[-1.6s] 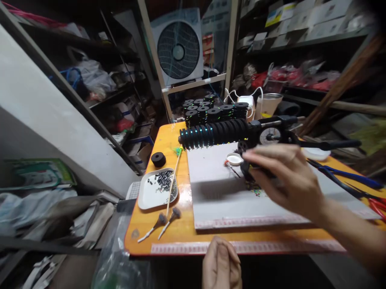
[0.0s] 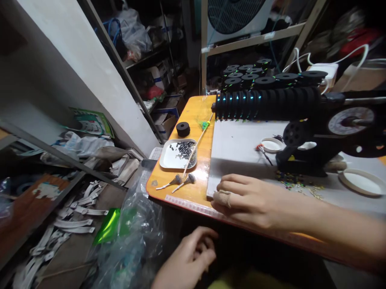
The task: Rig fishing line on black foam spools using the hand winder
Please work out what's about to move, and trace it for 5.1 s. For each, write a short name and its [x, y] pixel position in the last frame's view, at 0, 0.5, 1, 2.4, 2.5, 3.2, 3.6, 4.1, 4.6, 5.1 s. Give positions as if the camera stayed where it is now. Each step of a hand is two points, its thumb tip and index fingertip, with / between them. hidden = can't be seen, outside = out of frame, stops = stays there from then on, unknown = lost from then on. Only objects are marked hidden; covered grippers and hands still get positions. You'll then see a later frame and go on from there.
small orange-headed tool with dark stem: [263, 153] [263, 153] [263, 153] [263, 153] [263, 153] [250, 146] [175, 148] [187, 187] [195, 189] [179, 195]
left hand: [214, 250]/[217, 239] [203, 156]/[205, 137] [284, 75]/[251, 101] [214, 113]/[212, 117] [234, 131]/[230, 133] [258, 138]/[249, 145] [184, 144]/[182, 144] [196, 187]/[201, 192] [206, 187]/[209, 187] [190, 194]/[191, 194]
right hand: [224, 213]/[221, 211] [221, 221]/[219, 221] [225, 224]/[225, 225] [230, 223]/[225, 221] [230, 222]/[225, 221] [229, 220]/[226, 219] [228, 218]/[218, 215] [218, 182]/[209, 183] [221, 194]/[211, 187] [222, 190]/[211, 192]

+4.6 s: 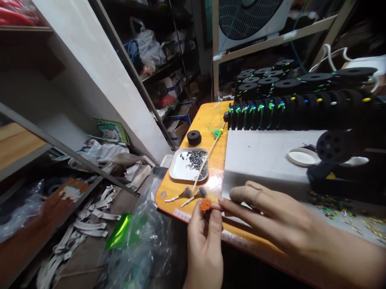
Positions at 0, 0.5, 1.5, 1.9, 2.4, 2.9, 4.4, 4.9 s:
small orange-headed tool with dark stem: [206, 208] [187, 214] [206, 211] [197, 217] [200, 216] [194, 225] [184, 167] [184, 167]
gray-headed tool with white stem: [196, 196] [196, 196] [196, 196] [196, 196] [196, 196] [196, 196] [194, 196] [169, 188]
left hand: [218, 209]/[221, 208] [199, 215]/[201, 214] [212, 211]/[209, 203] [204, 217]/[208, 224] [207, 218]/[211, 225] [202, 226]/[210, 233] [187, 202]/[191, 203] [166, 193]/[167, 195]
right hand: [236, 223]/[224, 210] [237, 219]/[224, 217] [228, 211]/[223, 215] [232, 218]/[225, 215] [234, 225]/[227, 221] [235, 228]/[227, 232] [233, 205]/[229, 204] [233, 210]/[229, 208]

